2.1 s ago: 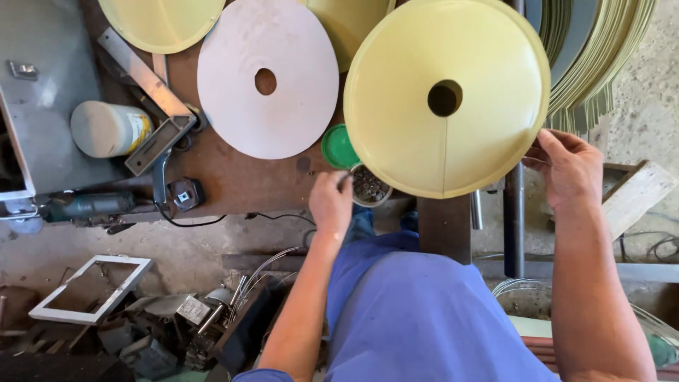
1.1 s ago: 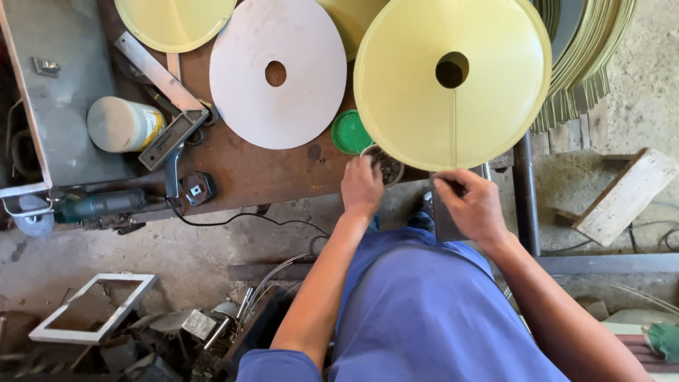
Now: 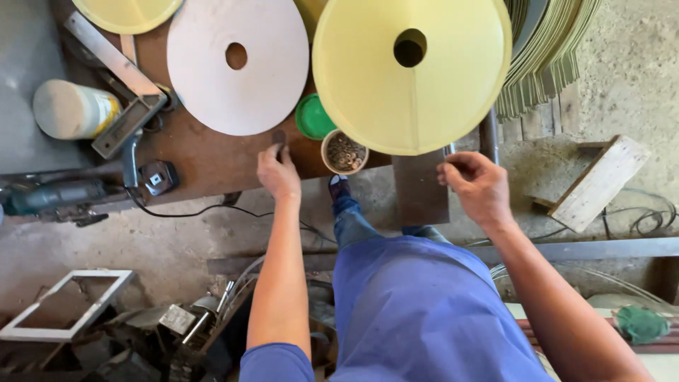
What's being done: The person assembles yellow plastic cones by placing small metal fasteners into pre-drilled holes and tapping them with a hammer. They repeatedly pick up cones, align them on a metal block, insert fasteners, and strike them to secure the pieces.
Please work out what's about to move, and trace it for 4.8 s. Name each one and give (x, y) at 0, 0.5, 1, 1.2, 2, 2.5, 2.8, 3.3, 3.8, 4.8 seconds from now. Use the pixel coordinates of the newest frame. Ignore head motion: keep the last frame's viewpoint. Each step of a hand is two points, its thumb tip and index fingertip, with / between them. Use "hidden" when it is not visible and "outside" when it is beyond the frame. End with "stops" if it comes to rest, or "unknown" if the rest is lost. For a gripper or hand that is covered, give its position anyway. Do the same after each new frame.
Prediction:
small metal rivet: hidden (423, 168) (423, 161) (423, 161) (423, 161) (423, 161) (419, 160) (420, 154) hidden hidden
left hand: (289, 150)/(284, 146) (429, 192)/(424, 186) (368, 152)/(371, 153) (368, 151)/(371, 147) (376, 144)/(377, 142) (375, 143)/(376, 144) stops
right hand: (446, 167)/(445, 161) (428, 172)/(431, 164) (462, 145)/(460, 139) (461, 136)/(457, 131) (456, 137)/(456, 134) (451, 144)/(451, 138) (424, 165)/(433, 152) (433, 150)/(440, 136) (455, 129)/(455, 126) (455, 131)/(456, 129)

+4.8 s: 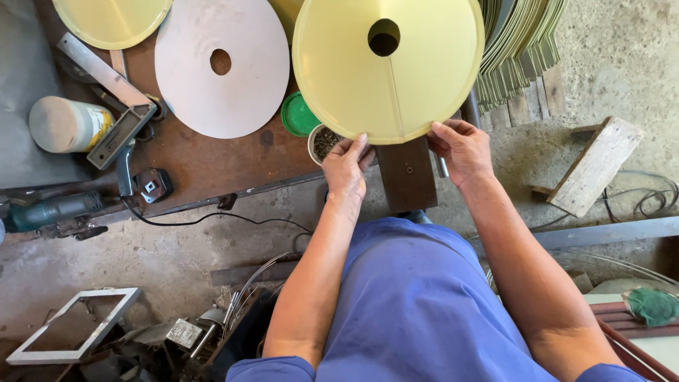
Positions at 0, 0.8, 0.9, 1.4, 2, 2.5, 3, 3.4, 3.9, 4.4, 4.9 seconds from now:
ball-peen hammer with steel handle: (441, 163) (441, 163) (441, 163) (438, 131) (502, 147) (343, 170) (340, 167) (345, 164) (347, 161) (324, 139) (319, 131)
left hand: (361, 136)/(360, 138) (368, 138)/(365, 137) stops
right hand: (438, 125)/(439, 123) (437, 125)/(439, 125) (435, 126)/(438, 124) (426, 136)/(443, 127) (496, 160)/(503, 168) (415, 171)/(432, 177) (420, 170)/(434, 179) (420, 170)/(434, 178) (402, 171)/(417, 173) (399, 153)/(406, 148) (395, 147)/(402, 141)

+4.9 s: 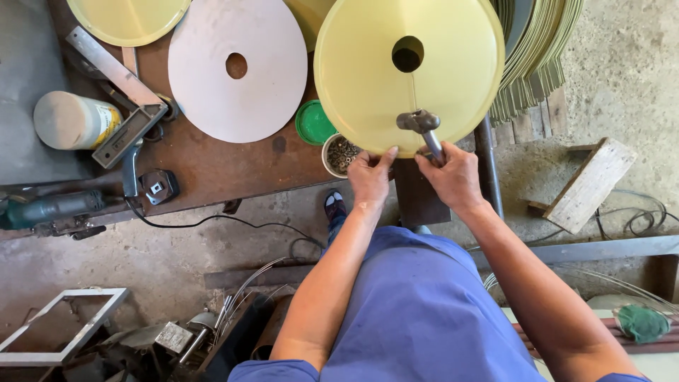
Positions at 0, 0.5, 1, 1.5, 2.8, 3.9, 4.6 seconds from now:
yellow cone with center hole: (408, 57) (410, 57) (412, 48) (408, 57) (407, 67) (402, 70) (409, 72)
ball-peen hammer with steel handle: (433, 145) (462, 171) (447, 169) (448, 170) (463, 187) (506, 169) (469, 159)
left hand: (394, 148)/(390, 153) (395, 149)/(390, 154) (394, 152)/(387, 155) (393, 153)/(387, 159) (396, 153)/(389, 159) (388, 158)/(384, 164) (375, 153)/(375, 160)
right hand: (419, 157)/(426, 152) (451, 179)/(463, 188) (442, 178)/(458, 185) (439, 175)/(456, 183) (461, 186)/(465, 175) (479, 161)/(480, 169) (469, 133)/(472, 131)

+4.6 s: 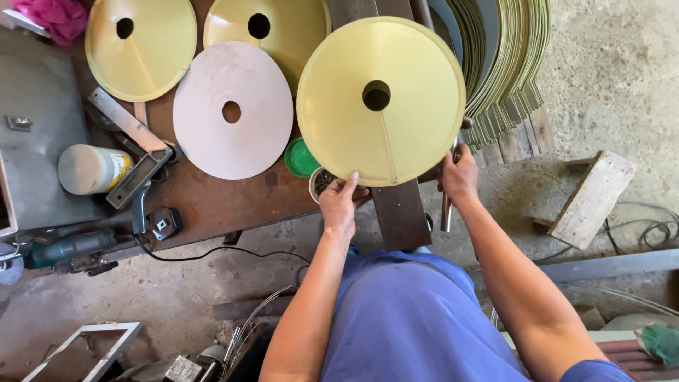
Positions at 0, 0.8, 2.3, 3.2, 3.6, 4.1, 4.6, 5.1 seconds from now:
yellow cone with center hole: (380, 100) (376, 104) (363, 108) (364, 97) (355, 60) (359, 65) (355, 100) (362, 101)
ball-peen hammer with steel handle: (451, 175) hidden (445, 179) (445, 179) (429, 139) (417, 133) (429, 162) (434, 165)
left hand: (355, 175)/(356, 181) (326, 168)/(329, 169) (344, 181)/(347, 176) (340, 164)/(342, 161) (324, 131)/(323, 129) (328, 136)/(324, 133) (339, 170)/(341, 167) (327, 167)/(329, 171)
right hand: (446, 151)/(450, 149) (429, 170)/(425, 168) (443, 131)/(439, 133) (443, 124)/(436, 129) (418, 158)/(418, 153) (392, 151)/(385, 144) (432, 189)/(437, 186) (409, 191)/(412, 185)

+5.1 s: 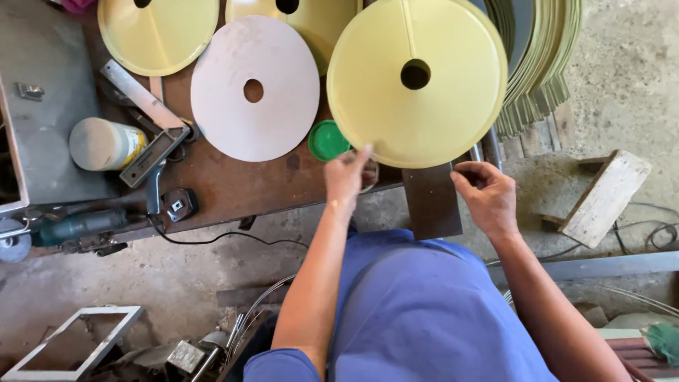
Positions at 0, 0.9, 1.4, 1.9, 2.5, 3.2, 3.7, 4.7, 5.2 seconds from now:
left hand: (367, 148)/(367, 154) (346, 173)/(345, 169) (346, 174)/(349, 171) (347, 172)/(347, 172) (380, 167)/(375, 168) (412, 176)/(412, 188) (388, 158)/(387, 161) (393, 164)/(392, 170) (389, 163)/(390, 167)
right hand: (456, 175)/(459, 169) (466, 171)/(463, 166) (460, 174)/(457, 169) (455, 177)/(453, 169) (454, 182)/(450, 175) (441, 186)/(442, 180) (462, 168)/(465, 164) (466, 158)/(461, 160) (462, 160)/(458, 160)

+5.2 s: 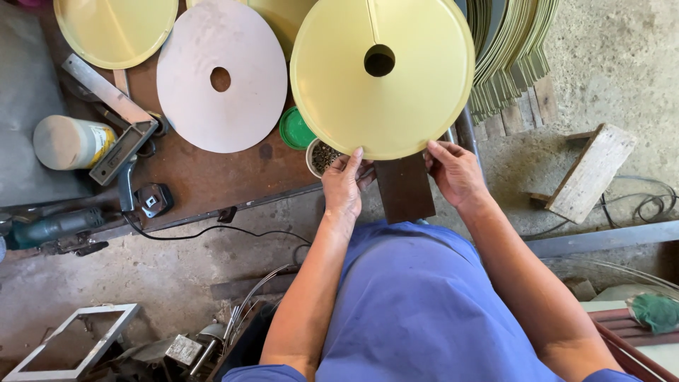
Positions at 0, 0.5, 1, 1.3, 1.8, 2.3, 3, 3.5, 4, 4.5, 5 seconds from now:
left hand: (357, 151)/(360, 155) (357, 154)/(359, 158) (356, 155)/(357, 159) (363, 156)/(363, 159) (373, 154)/(373, 157) (374, 153)/(374, 157) (382, 154)/(376, 153) (384, 156)/(377, 156) (363, 154)/(375, 158) (371, 146)/(377, 151) (374, 151)/(377, 155)
right hand: (433, 144)/(430, 144) (433, 147)/(430, 147) (434, 148)/(430, 149) (434, 148)/(430, 148) (434, 146)/(431, 147) (434, 147)/(432, 147) (435, 148)/(431, 148) (421, 169)/(425, 160) (442, 148)/(436, 147) (448, 128)/(443, 130) (448, 129)/(445, 131)

